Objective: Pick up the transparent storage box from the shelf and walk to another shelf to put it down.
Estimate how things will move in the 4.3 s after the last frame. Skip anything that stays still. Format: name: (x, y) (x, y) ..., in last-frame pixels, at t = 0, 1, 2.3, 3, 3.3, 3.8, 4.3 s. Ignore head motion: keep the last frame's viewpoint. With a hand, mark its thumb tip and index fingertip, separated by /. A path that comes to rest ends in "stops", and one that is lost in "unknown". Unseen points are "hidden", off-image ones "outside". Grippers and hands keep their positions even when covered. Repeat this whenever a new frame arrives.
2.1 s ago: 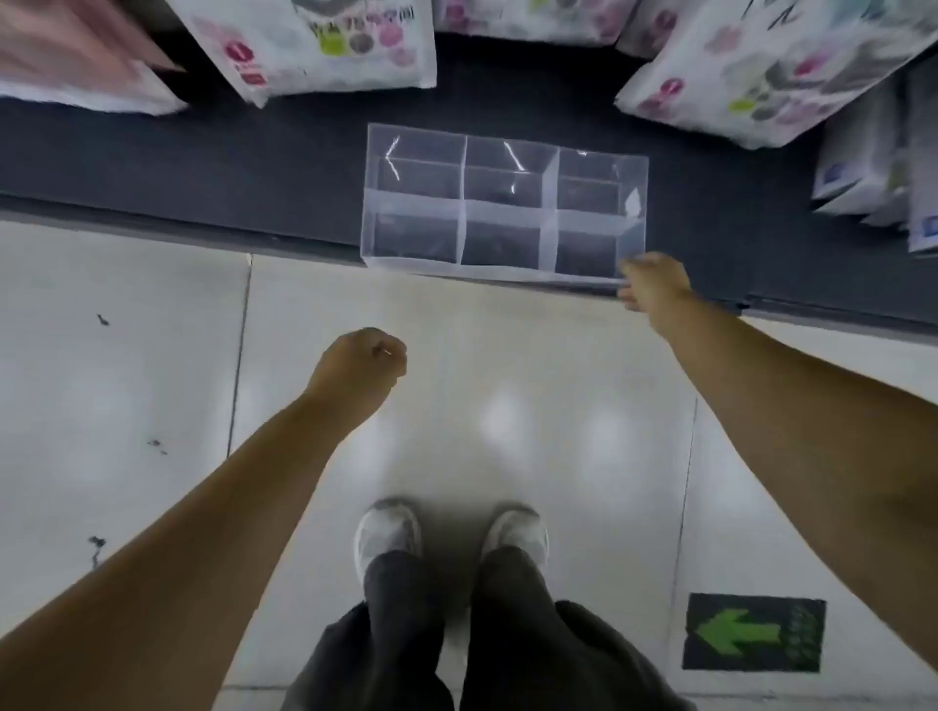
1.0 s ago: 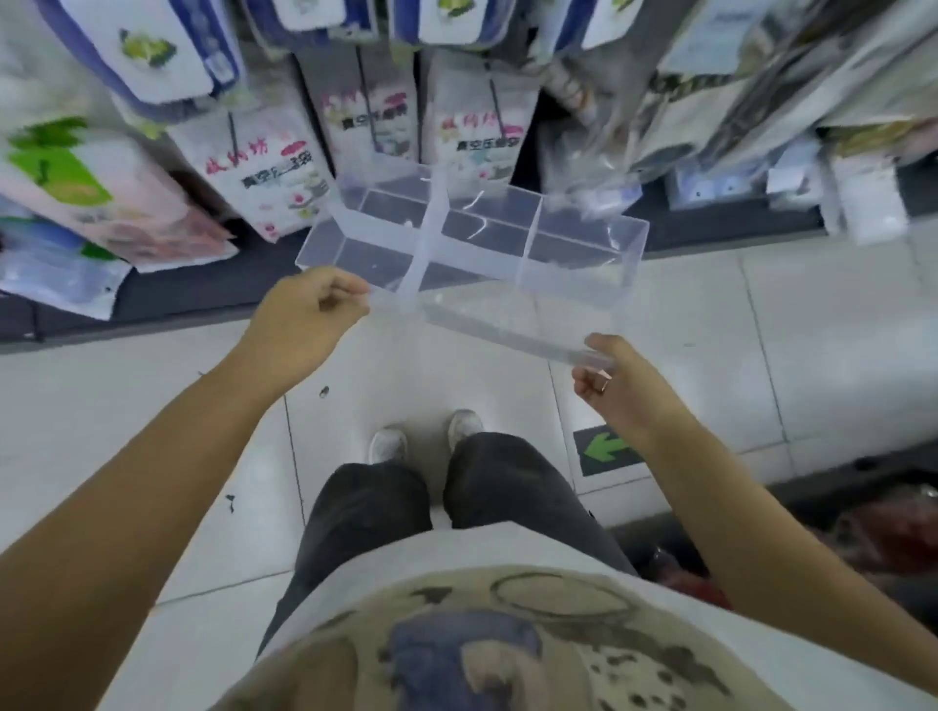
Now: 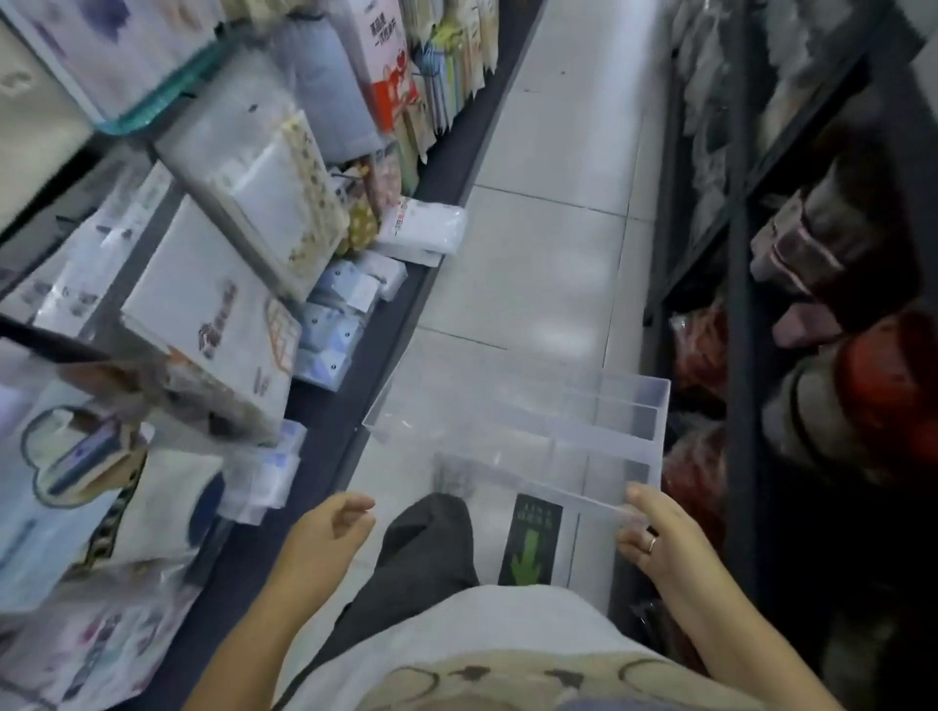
transparent divided storage box: (520, 422) (628, 20) outside outside outside outside outside
left hand: (373, 518)/(378, 507) (543, 15)/(548, 7) outside outside outside outside outside
right hand: (620, 490)/(615, 492) (667, 25)/(664, 37) outside outside outside outside outside

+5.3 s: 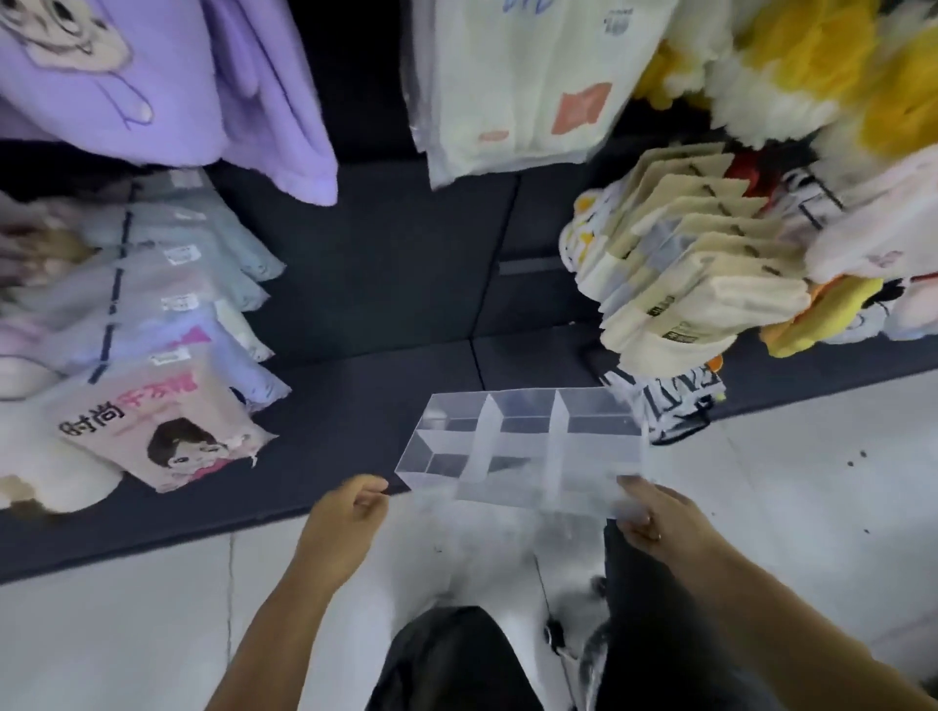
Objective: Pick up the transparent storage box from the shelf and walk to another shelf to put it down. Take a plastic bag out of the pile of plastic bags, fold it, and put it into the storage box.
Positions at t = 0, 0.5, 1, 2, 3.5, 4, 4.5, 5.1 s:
transparent divided storage box: (525, 450) (470, 400) (463, 386) (455, 366) stops
translucent plastic bag: hidden hidden hidden hidden (532, 482) (553, 500) (548, 496) (562, 514)
left hand: (384, 497)/(391, 487) (448, 451)/(443, 446) (467, 464)/(452, 443) (472, 482)/(456, 451) (507, 465)/(513, 474) (555, 481)/(547, 477) (515, 467)/(521, 478) (565, 479)/(558, 482)
right hand: (618, 479)/(618, 488) (529, 394)/(529, 395) (516, 387)/(514, 388) (470, 412)/(466, 385) (551, 474)/(553, 471) (558, 470)/(556, 475) (564, 453)/(563, 463) (563, 465)/(559, 465)

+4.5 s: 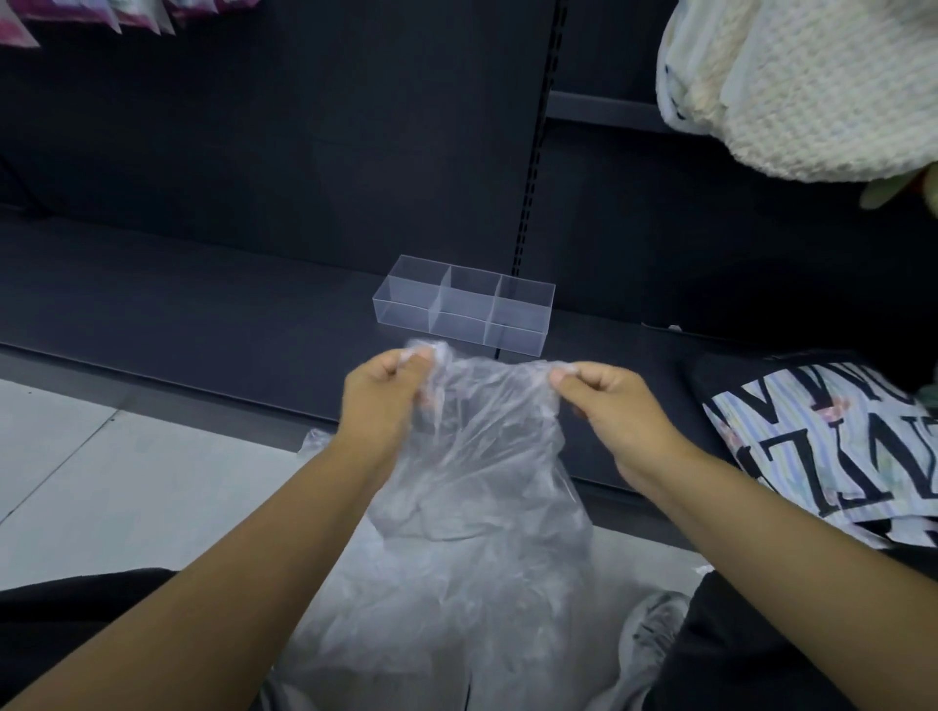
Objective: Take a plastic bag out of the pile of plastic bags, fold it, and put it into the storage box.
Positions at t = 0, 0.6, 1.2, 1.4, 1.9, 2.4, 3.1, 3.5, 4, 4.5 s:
translucent plastic bag: (481, 454) (491, 501) (423, 448) (432, 449) (438, 420) (418, 414) (473, 403) (467, 393) (480, 391) (466, 394)
left hand: (428, 349)/(435, 383) (521, 406)/(508, 416) (366, 358)/(369, 365) (369, 353)/(389, 384) (379, 359)/(383, 370) (384, 353)/(389, 356) (387, 343)/(387, 345) (417, 425)/(421, 439) (398, 425)/(403, 433) (411, 429)/(409, 442)
right hand: (549, 374)/(538, 391) (531, 378)/(522, 379) (592, 429)/(609, 430) (597, 383)/(569, 401) (575, 393)/(579, 390) (517, 420)/(523, 412) (577, 352)/(590, 347) (524, 446)/(535, 421) (585, 429)/(592, 418) (477, 408)/(485, 375)

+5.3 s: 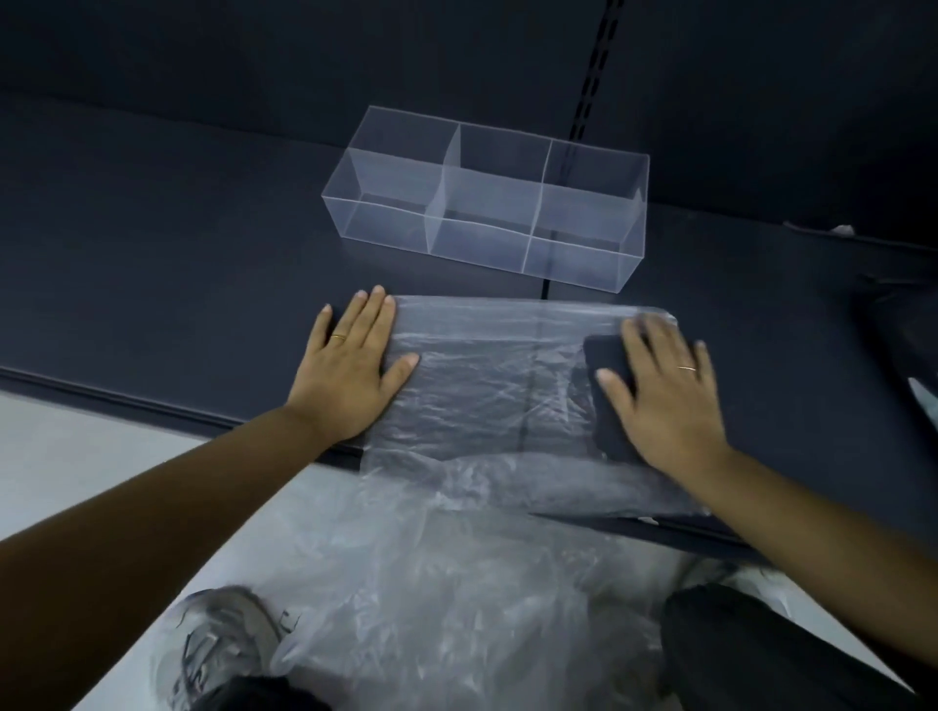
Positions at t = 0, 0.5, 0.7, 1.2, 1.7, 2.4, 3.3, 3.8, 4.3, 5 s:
translucent plastic bag: (491, 399) (483, 403) (484, 403) (475, 401) (515, 404) (524, 406) (462, 384) (452, 381) (477, 387) (495, 379)
left hand: (410, 356)/(385, 297) (399, 414)/(378, 356) (391, 419)/(372, 359) (396, 480)/(417, 458) (414, 478)/(421, 409) (493, 442)/(498, 407) (361, 334)/(341, 320) (442, 413)/(420, 350) (394, 416)/(357, 335) (440, 432)/(458, 403)
right hand: (605, 368)/(632, 321) (582, 441)/(594, 384) (676, 438)/(698, 392) (533, 510)/(533, 483) (644, 446)/(636, 448) (646, 465)/(644, 436) (644, 351)/(650, 357) (464, 369)/(448, 325) (598, 366)/(612, 315) (590, 409)/(594, 413)

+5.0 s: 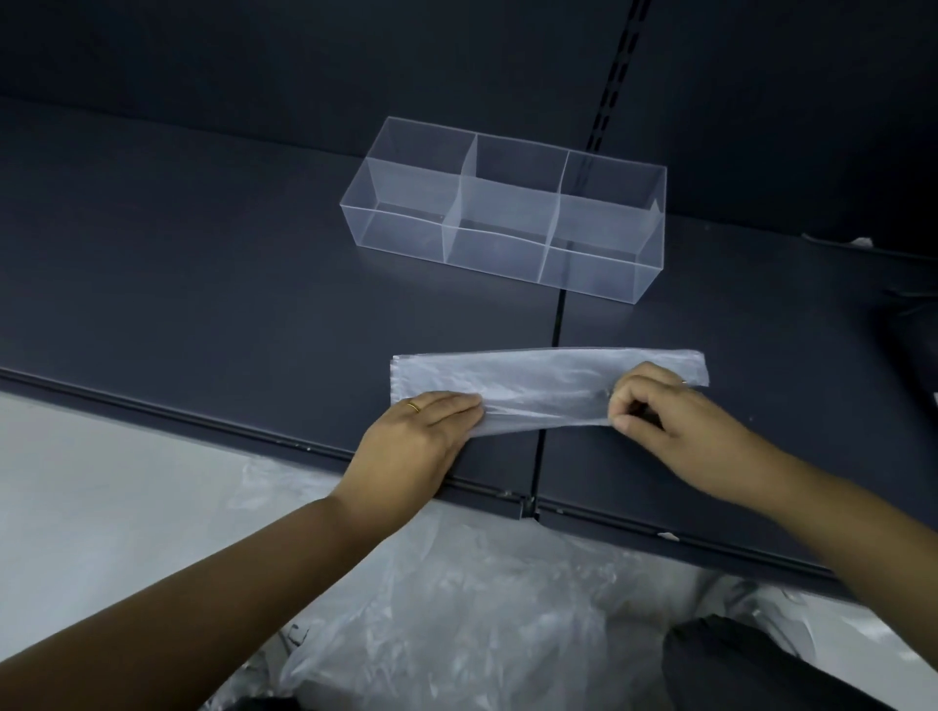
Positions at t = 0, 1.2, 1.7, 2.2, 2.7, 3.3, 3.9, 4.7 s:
translucent plastic bag: (513, 390) (504, 383) (499, 387) (518, 376) (553, 427) (490, 408) (481, 417) (463, 412)
left hand: (456, 443)/(475, 414) (392, 381)/(396, 362) (492, 448)/(466, 381) (486, 443)/(462, 372) (686, 470)/(693, 406) (499, 364)/(529, 363) (403, 373)/(400, 373) (515, 471)/(513, 473)
right hand: (610, 422)/(614, 425) (591, 360)/(596, 374) (509, 427)/(517, 355) (663, 356)/(665, 352) (681, 427)/(668, 430) (534, 440)/(528, 410) (536, 450)/(536, 429) (520, 451)/(522, 431)

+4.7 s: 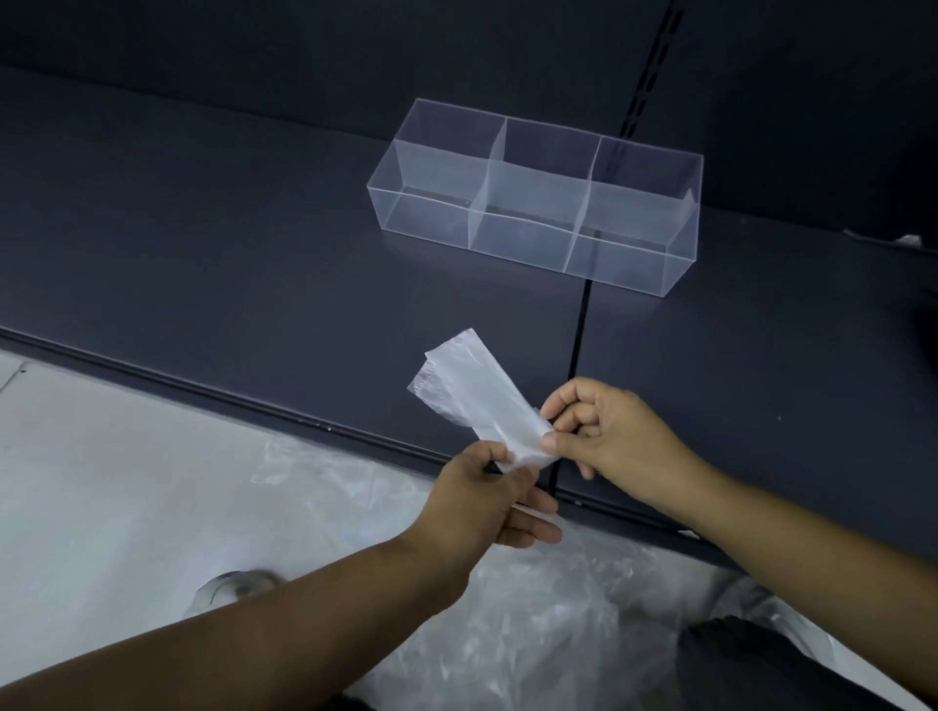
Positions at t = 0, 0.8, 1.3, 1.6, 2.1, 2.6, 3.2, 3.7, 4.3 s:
translucent plastic bag: (484, 399) (511, 418) (509, 414) (517, 397) (507, 387) (508, 383) (513, 387) (588, 329) (640, 229)
left hand: (535, 460)/(532, 462) (468, 371)/(468, 373) (535, 513)/(526, 453) (519, 424)/(517, 424) (475, 362)/(463, 339) (510, 410)/(486, 342) (529, 409)/(467, 348) (561, 319)/(560, 307) (561, 278)/(549, 197)
right hand: (540, 441)/(543, 421) (552, 464)/(561, 459) (557, 456)/(566, 452) (543, 465)/(529, 372) (530, 373)/(530, 389) (504, 398)/(533, 379) (531, 383)/(544, 383) (606, 328)/(611, 309) (665, 232)/(668, 220)

